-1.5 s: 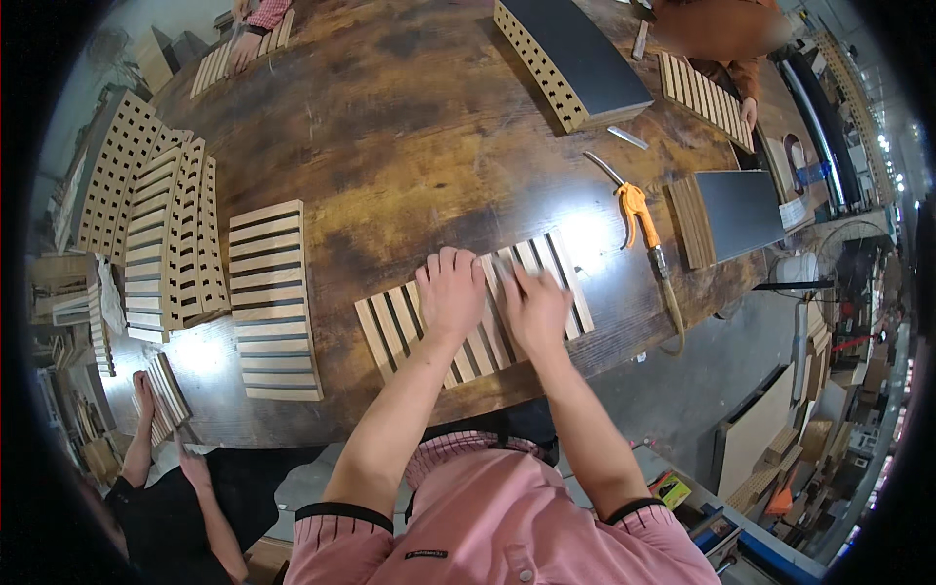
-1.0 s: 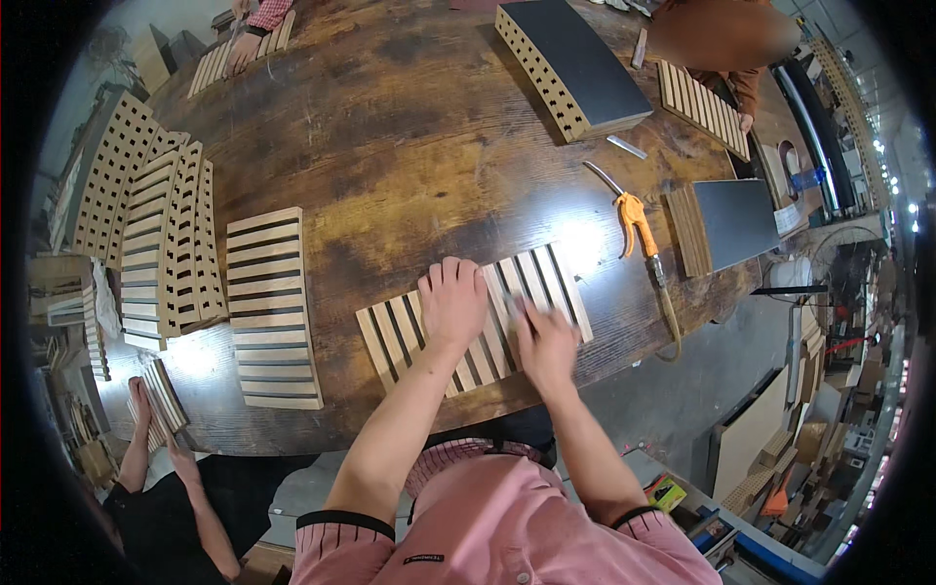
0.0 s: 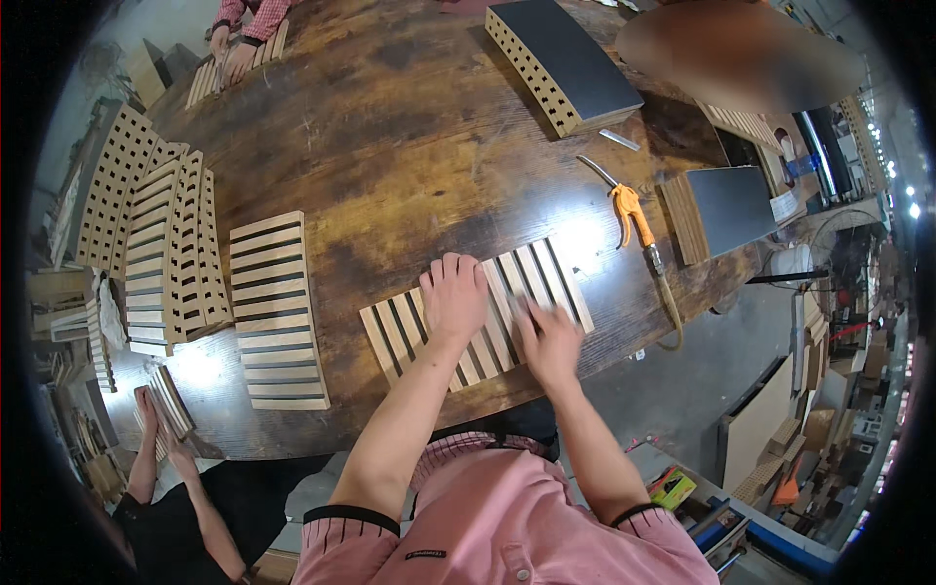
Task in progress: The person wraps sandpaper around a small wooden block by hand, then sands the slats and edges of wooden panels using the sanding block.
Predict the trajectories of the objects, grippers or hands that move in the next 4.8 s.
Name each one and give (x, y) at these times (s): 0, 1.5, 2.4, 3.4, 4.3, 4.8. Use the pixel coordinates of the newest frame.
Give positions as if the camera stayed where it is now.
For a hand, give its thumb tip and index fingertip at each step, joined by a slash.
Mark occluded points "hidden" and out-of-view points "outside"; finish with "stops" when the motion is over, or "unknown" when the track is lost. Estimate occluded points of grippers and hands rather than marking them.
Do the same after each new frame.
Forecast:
sandpaper-wrapped sanding block: (521, 310) (519, 327) (521, 335) (525, 349) (508, 334) (486, 301)
left hand: (479, 270)/(473, 265) (470, 273)/(470, 259) (463, 277)/(455, 269) (469, 280)/(459, 271) (462, 276)/(454, 270) (458, 276)/(453, 269)
right hand: (523, 316)/(526, 300) (516, 330)/(517, 313) (522, 343)/(528, 324) (524, 352)/(529, 332) (510, 343)/(515, 326) (489, 305)/(491, 291)

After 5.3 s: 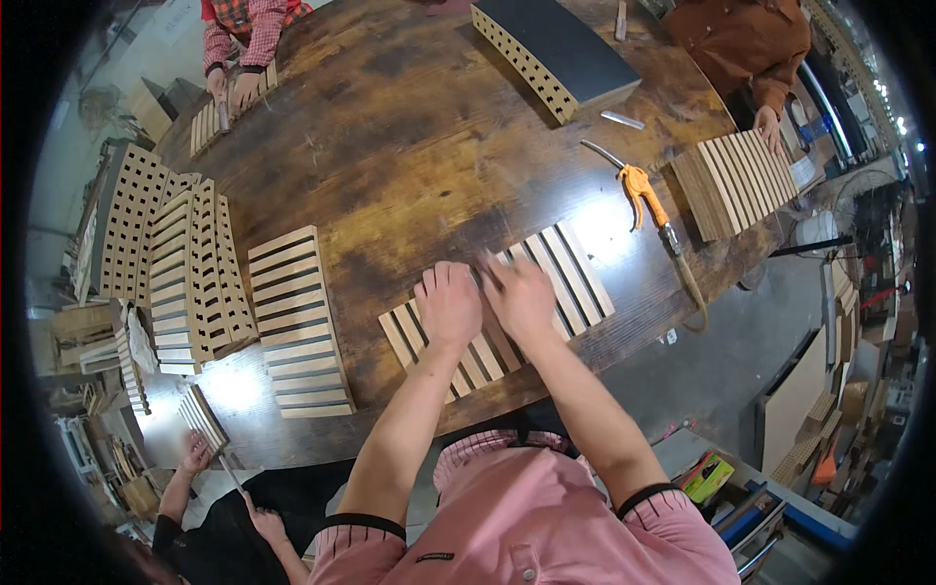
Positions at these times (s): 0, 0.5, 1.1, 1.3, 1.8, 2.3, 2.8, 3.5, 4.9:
sandpaper-wrapped sanding block: (487, 269) (524, 348) (511, 328) (491, 284) (493, 286) (497, 295) (551, 384) (636, 285) (637, 290)
left hand: (466, 279)/(465, 269) (465, 275)/(463, 270) (465, 276)/(462, 273) (468, 274)/(465, 272) (469, 274)/(465, 272) (468, 273)/(464, 270) (470, 271)/(466, 270) (522, 361)/(508, 307) (540, 314)/(537, 285)
right hand: (490, 276)/(488, 256) (529, 358)/(531, 337) (514, 339)/(513, 321) (494, 289)/(495, 273) (494, 291)/(496, 272) (499, 303)/(500, 284) (553, 391)/(557, 373) (634, 289)/(641, 280) (635, 293)/(642, 281)

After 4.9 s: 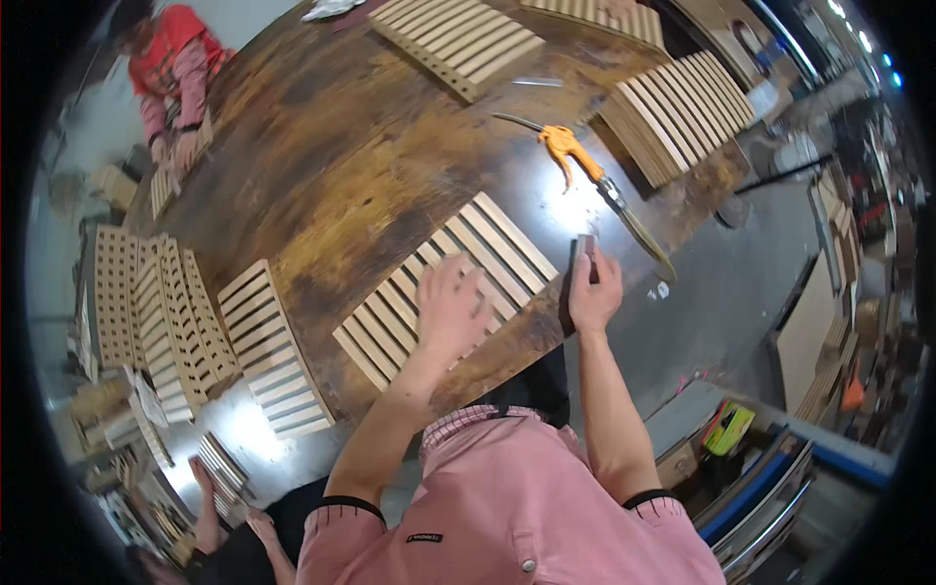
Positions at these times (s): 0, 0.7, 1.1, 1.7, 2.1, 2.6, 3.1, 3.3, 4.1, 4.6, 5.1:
slatted wooden panel: (445, 291) (434, 310) (428, 310) (435, 317) (435, 316) (440, 314) (443, 316) (441, 320) (450, 315) (430, 276) (433, 276)
sandpaper-wrapped sanding block: (586, 253) (611, 274) (621, 278) (603, 268) (592, 262) (590, 277) (515, 353) (515, 344) (516, 340) (517, 323) (505, 323)
left hand: (485, 299)/(473, 272) (438, 294)/(412, 273) (416, 314)/(398, 296) (399, 314)/(384, 310) (382, 335)/(367, 325) (393, 327)/(380, 313) (411, 314)/(396, 294) (408, 333)/(394, 305) (408, 342)/(396, 319) (392, 300)/(375, 278) (398, 290)/(382, 268)
right hand: (584, 257)/(591, 243) (613, 267)/(619, 259) (621, 269)/(629, 259) (605, 258)/(614, 247) (596, 250)/(606, 239) (595, 261)/(594, 256) (520, 335)/(512, 331) (523, 325)/(506, 321) (526, 321)/(507, 318) (524, 305)/(516, 292) (510, 310)/(500, 298)

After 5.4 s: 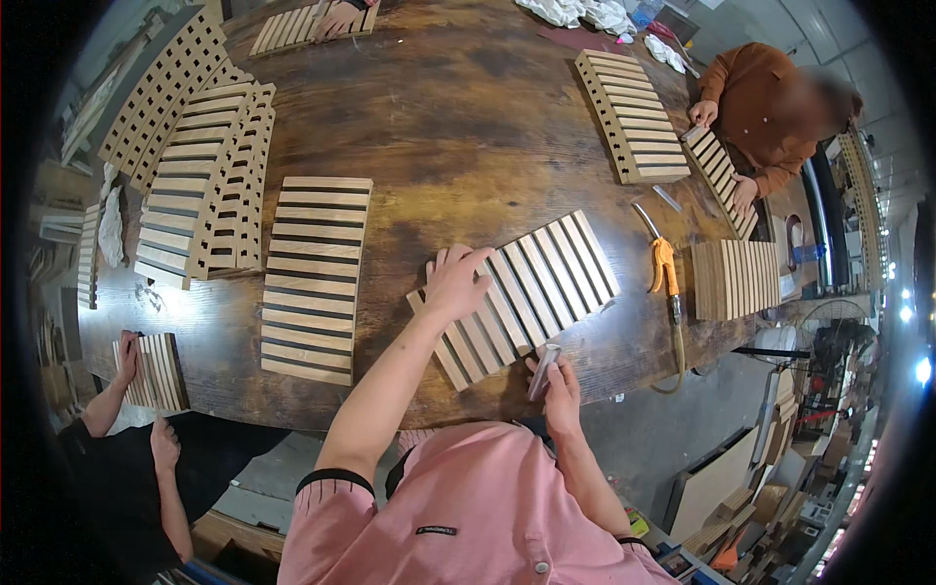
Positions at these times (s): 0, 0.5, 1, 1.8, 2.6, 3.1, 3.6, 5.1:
sandpaper-wrapped sanding block: (544, 371) (529, 337) (502, 249) (525, 333) (503, 256) (499, 239) (557, 386) (544, 369)
left hand: (485, 281)/(487, 253) (489, 267)/(478, 248) (490, 269)/(484, 258) (490, 271)/(484, 262) (486, 267)/(480, 258) (485, 267)/(482, 257) (486, 265)/(481, 256) (508, 265)/(497, 246)
right hand: (551, 365)/(542, 351) (533, 343)/(538, 328) (505, 252)/(508, 239) (527, 336)/(534, 322) (504, 262)/(509, 249) (504, 243)/(508, 232) (554, 389)/(558, 375) (546, 371)/(551, 357)

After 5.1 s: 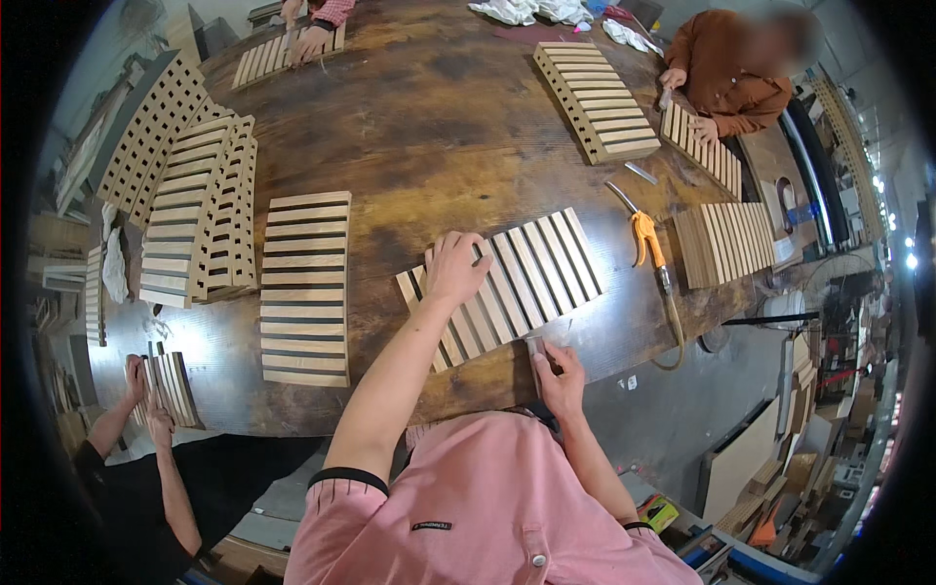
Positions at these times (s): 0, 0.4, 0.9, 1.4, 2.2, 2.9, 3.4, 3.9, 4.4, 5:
slatted wooden panel: (500, 288) (499, 291) (502, 290) (504, 288) (504, 291) (504, 290) (495, 290) (513, 269) (511, 268) (512, 217)
sandpaper-wrapped sanding block: (537, 355) (517, 319) (476, 278) (477, 280) (505, 327) (540, 315) (596, 262) (615, 288) (611, 289) (622, 247)
left hand: (489, 257)/(476, 241) (457, 269)/(448, 257) (455, 273)/(452, 265) (454, 272)/(449, 271) (453, 275)/(447, 273) (441, 280)/(435, 266) (414, 305)/(396, 282) (401, 288)/(390, 268) (401, 291)/(386, 270) (407, 223)/(393, 205)
right hand: (539, 357)/(543, 342) (519, 324)/(522, 309) (477, 281)/(478, 268) (479, 282)/(481, 267) (503, 333)/(505, 315) (541, 319)/(545, 306) (597, 249)/(592, 244) (630, 280)/(628, 266) (624, 281)/(621, 269) (634, 235)/(631, 224)

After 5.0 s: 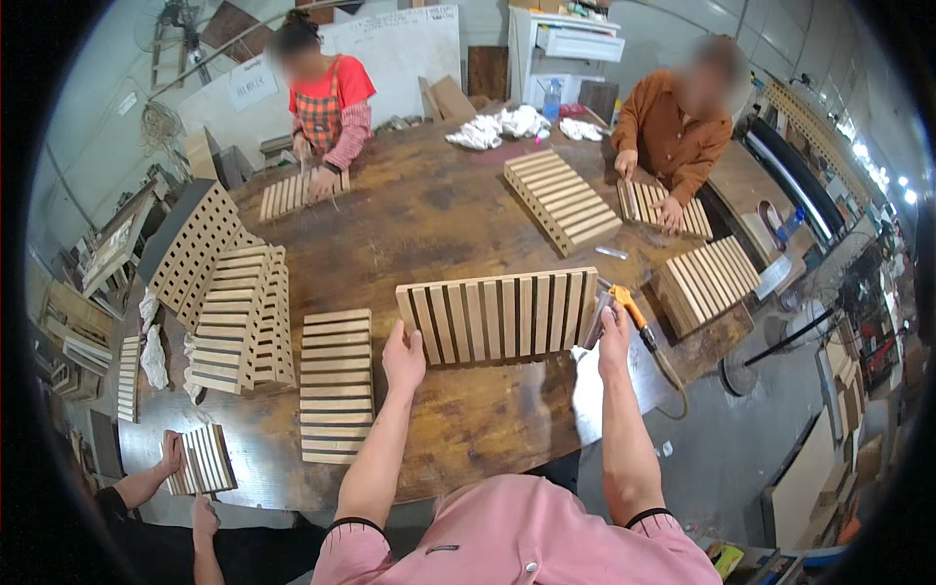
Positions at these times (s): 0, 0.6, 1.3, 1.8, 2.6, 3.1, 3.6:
slatted wooden panel: (499, 316) (481, 219) (485, 251) (512, 371) stops
sandpaper-wrapped sanding block: (598, 319) (588, 235) (594, 253) (590, 332) (512, 400) (491, 375) (476, 346)
left hand: (415, 332)/(403, 320) (385, 232)/(371, 218) (393, 269)/(384, 258) (443, 401)/(433, 406) (475, 366)/(470, 355) (464, 364)/(460, 352) (463, 366)/(461, 355)
right hand: (605, 306)/(602, 297) (597, 221)/(592, 214) (601, 234)/(597, 227) (587, 314)/(591, 312) (511, 404)/(513, 393) (492, 379)/(491, 367) (475, 349)/(476, 337)

